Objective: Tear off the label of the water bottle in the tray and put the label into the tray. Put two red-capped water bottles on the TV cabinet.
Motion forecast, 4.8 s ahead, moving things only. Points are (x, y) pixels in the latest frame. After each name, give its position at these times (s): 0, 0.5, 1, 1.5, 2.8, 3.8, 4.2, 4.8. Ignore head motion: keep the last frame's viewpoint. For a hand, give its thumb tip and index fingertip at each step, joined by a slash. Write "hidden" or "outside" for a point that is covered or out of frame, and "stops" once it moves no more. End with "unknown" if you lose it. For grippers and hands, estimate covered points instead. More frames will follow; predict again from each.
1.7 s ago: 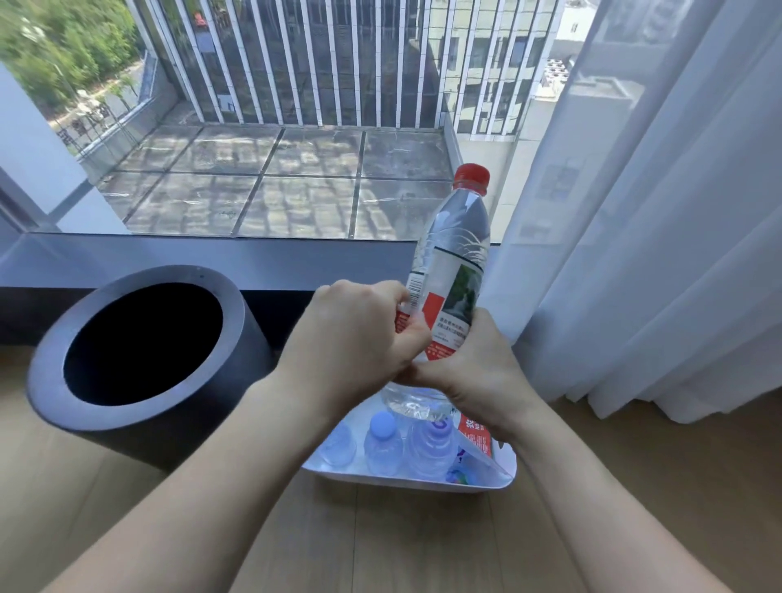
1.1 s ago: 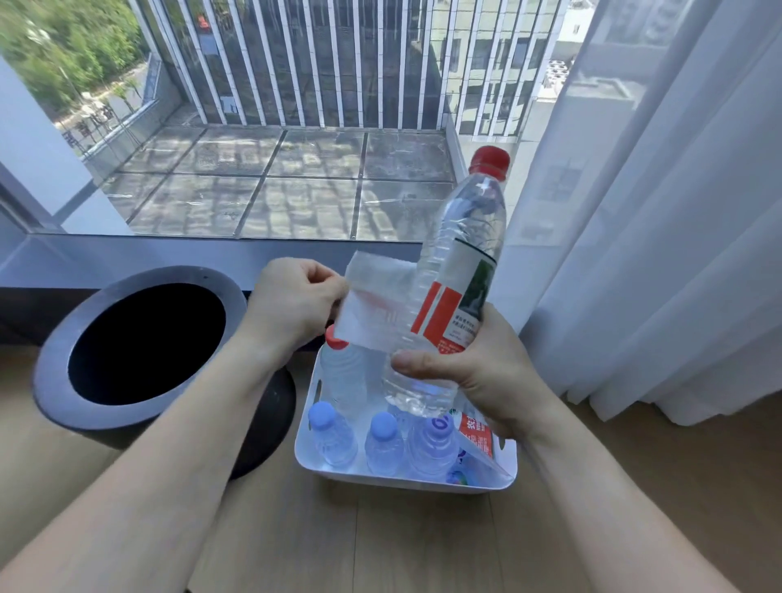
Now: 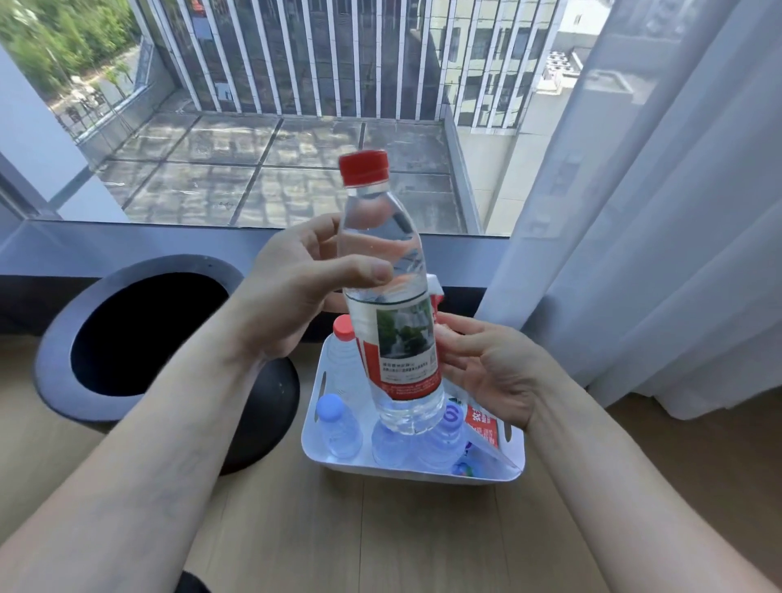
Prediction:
red-capped water bottle: (391, 300) (334, 254) (400, 284) (404, 352) (413, 355) (401, 345) (375, 216) hidden
red and white bottle label: (398, 342) (522, 366) (530, 402) (512, 398) (500, 386) (500, 386) (500, 386) hidden
red-capped water bottle: (349, 361) (349, 361) (349, 361) (349, 361) (349, 361) (350, 324) hidden hidden
white plastic tray: (412, 416) (412, 416) (412, 416) (412, 416) (441, 374) (407, 389) (407, 389) hidden
left hand: (385, 282)/(389, 230) (357, 227)/(297, 204) (427, 281)/(386, 248) (415, 350)/(394, 323) (357, 309)/(382, 343) (371, 341)/(361, 322) (307, 223)/(283, 192) unknown
right hand: (426, 334)/(408, 322) (541, 311)/(547, 299) (564, 360)/(548, 354) (507, 394)/(514, 377) (483, 393)/(498, 399) (396, 342)/(394, 311) (397, 204)/(380, 153) unknown

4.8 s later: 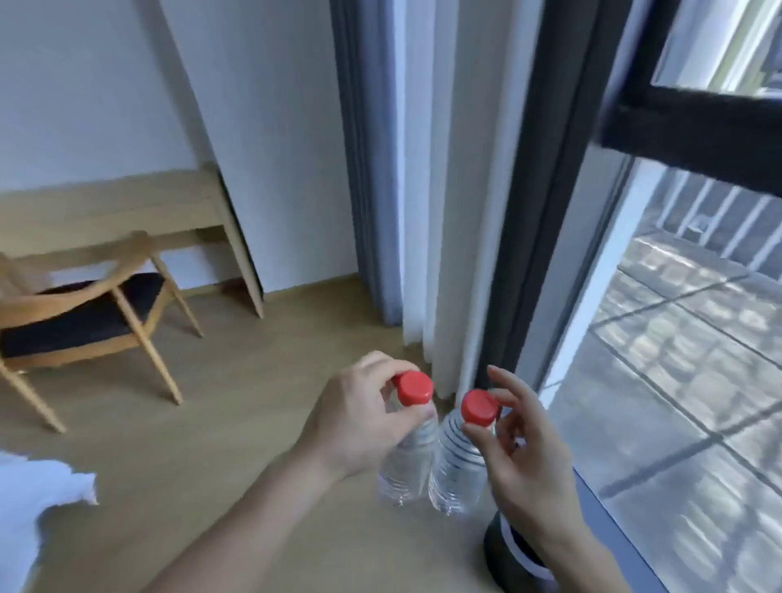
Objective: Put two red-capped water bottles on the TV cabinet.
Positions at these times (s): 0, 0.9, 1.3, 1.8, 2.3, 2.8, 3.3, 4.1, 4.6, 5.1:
red-capped water bottle: (462, 457) outside outside outside outside outside outside outside outside outside
red-capped water bottle: (408, 440) outside outside outside outside outside outside outside outside outside
left hand: (433, 412)/(428, 391) outside outside outside outside outside outside outside outside outside
right hand: (463, 433)/(477, 378) outside outside outside outside outside outside outside outside outside

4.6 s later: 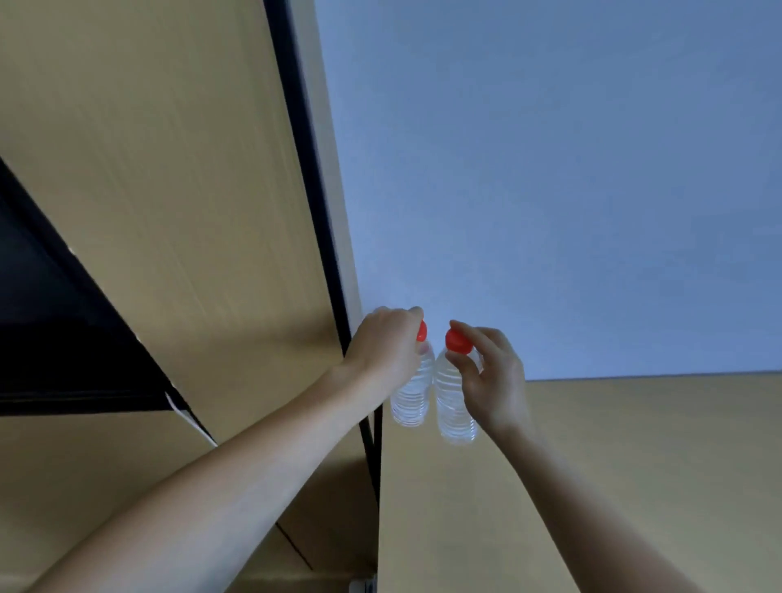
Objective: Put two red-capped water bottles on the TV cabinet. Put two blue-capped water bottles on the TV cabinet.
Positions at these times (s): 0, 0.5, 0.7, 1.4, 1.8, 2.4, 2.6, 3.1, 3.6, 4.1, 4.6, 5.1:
red-capped water bottle: (455, 391) (438, 373) (436, 373) hidden hidden hidden hidden hidden hidden hidden hidden hidden
red-capped water bottle: (413, 379) (404, 381) (393, 353) hidden hidden hidden hidden hidden hidden hidden hidden hidden
left hand: (421, 335)/(413, 332) (406, 345)/(400, 321) (419, 371)/(420, 348) unknown
right hand: (455, 353)/(449, 324) (446, 353)/(438, 317) (451, 371)/(461, 343) unknown

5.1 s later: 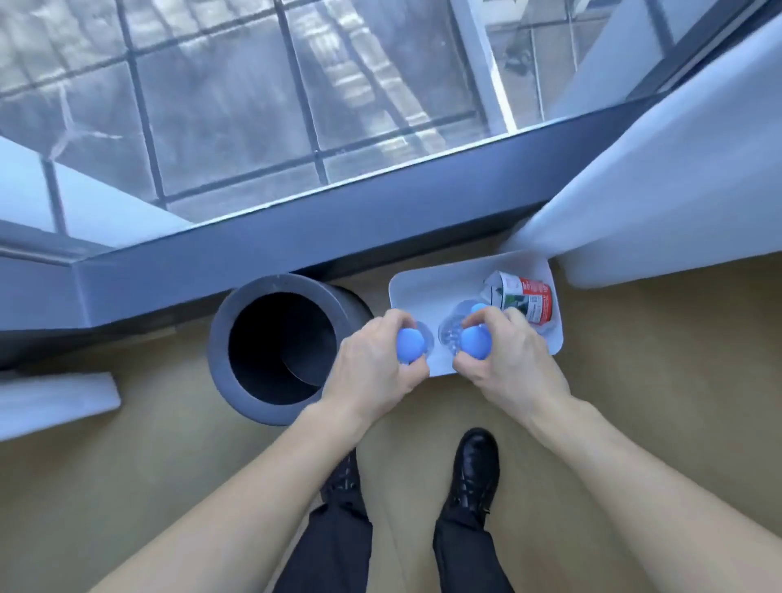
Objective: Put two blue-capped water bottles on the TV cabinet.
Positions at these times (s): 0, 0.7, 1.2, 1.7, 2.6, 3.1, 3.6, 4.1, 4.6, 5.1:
small blue-capped water bottle: (414, 342) hidden hidden hidden hidden outside outside hidden hidden hidden
small blue-capped water bottle: (466, 337) hidden hidden hidden hidden outside outside hidden hidden hidden

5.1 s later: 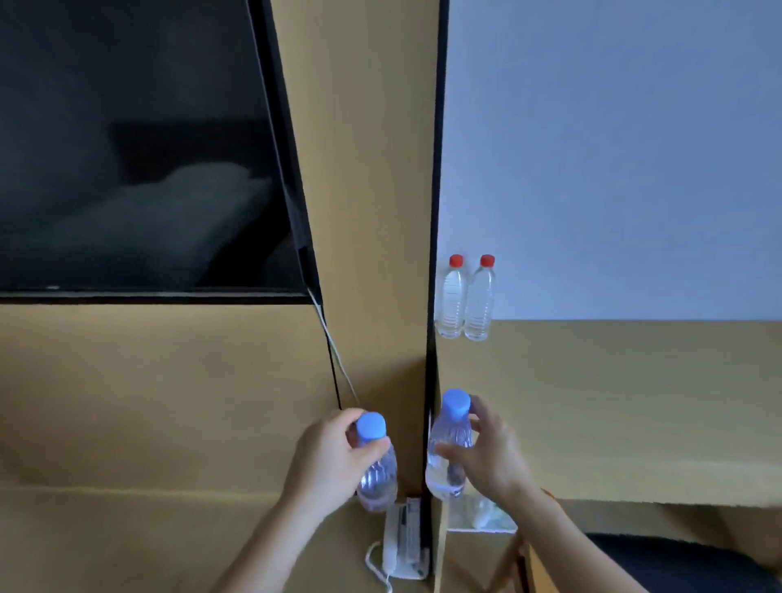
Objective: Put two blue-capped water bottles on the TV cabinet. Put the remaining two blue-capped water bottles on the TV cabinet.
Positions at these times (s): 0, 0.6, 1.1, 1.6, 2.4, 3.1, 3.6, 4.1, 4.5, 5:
small blue-capped water bottle: (375, 463) (445, 349) (458, 321) (457, 330) stops
small blue-capped water bottle: (450, 445) (484, 337) (481, 312) (486, 330) stops
left hand: (385, 443)/(377, 434) (455, 328)/(448, 328) (463, 302)/(455, 303) (465, 325)/(466, 326) unknown
right hand: (435, 449)/(446, 411) (476, 345)/(484, 321) (475, 320)/(478, 308) (507, 342)/(514, 339) unknown

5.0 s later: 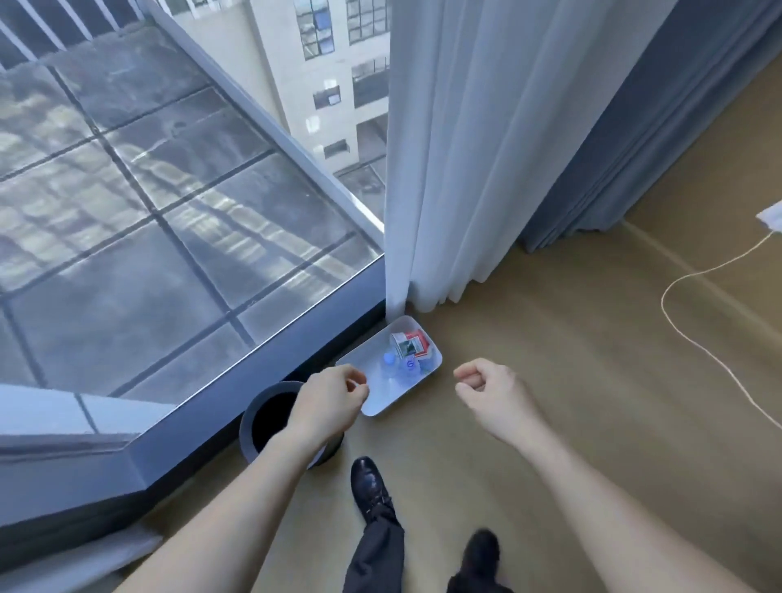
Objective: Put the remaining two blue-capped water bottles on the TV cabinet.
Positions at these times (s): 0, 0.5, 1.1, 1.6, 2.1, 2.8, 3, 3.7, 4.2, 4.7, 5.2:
small blue-capped water bottle: (391, 361) (392, 363) (360, 367) (114, 498) hidden hidden hidden hidden hidden hidden hidden
ribbed water bottle with blue logo cap: (411, 366) (412, 368) (410, 361) (195, 376) hidden hidden hidden hidden hidden hidden hidden
left hand: (364, 382)/(370, 380) (387, 362)/(391, 338) (360, 357)/(353, 351) (71, 557)/(21, 538) unknown
right hand: (461, 387)/(451, 380) (408, 370)/(413, 350) (408, 354)/(408, 348) (141, 432)/(124, 407) unknown

